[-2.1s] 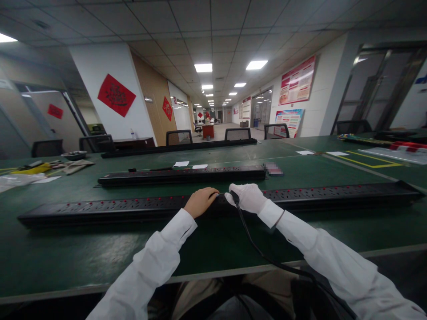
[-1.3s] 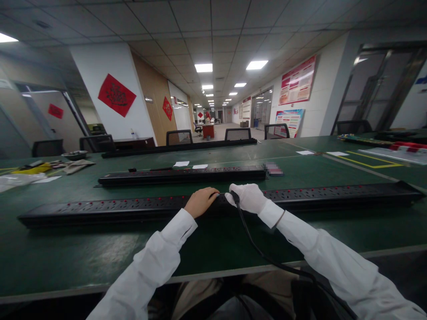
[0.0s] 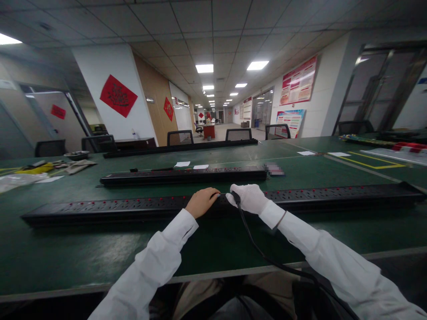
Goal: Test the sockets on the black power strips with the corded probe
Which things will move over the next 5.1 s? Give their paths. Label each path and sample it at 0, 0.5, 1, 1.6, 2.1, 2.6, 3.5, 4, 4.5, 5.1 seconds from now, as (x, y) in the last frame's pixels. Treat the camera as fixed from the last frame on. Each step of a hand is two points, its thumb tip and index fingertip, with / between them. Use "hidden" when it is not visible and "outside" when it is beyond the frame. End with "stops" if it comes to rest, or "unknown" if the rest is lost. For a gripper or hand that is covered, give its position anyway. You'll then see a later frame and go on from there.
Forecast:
black corded test plug: (237, 198) (237, 198) (237, 198) (238, 195) (252, 186) (238, 191) (238, 195) stops
right hand: (229, 194)/(235, 192) (229, 194)/(235, 193) (229, 194)/(235, 193) (231, 192)/(235, 193) (243, 186)/(248, 192) (233, 188)/(237, 190) (233, 188)/(236, 190) (232, 192)/(237, 191) stops

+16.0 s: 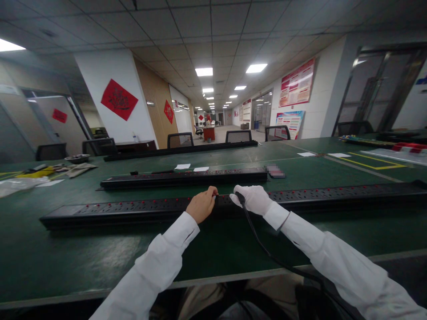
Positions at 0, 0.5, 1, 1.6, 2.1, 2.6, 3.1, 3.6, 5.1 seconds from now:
black corded test plug: (241, 198) (241, 198) (241, 198) (241, 198) (260, 191) (249, 191) (246, 197) stops
left hand: (214, 197)/(217, 193) (214, 197)/(218, 191) (213, 199)/(224, 194) (213, 197)/(220, 189) (218, 198)/(222, 193) (217, 198)/(222, 193) (217, 198)/(222, 193) (221, 202)/(227, 193) (227, 206)/(229, 194)
right hand: (233, 194)/(239, 194) (233, 194)/(239, 194) (233, 194)/(239, 193) (236, 194)/(239, 195) (256, 184)/(258, 190) (243, 189)/(244, 191) (240, 192)/(244, 192) stops

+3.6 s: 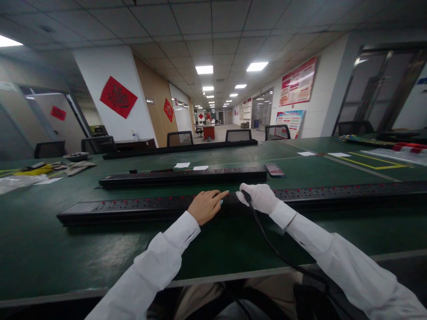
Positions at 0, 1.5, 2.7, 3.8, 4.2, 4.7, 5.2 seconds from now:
left hand: (221, 201)/(228, 191) (227, 204)/(229, 192) (227, 204)/(225, 189) (226, 205)/(225, 190) (226, 204)/(225, 190) (226, 205)/(225, 191) (226, 205)/(220, 195)

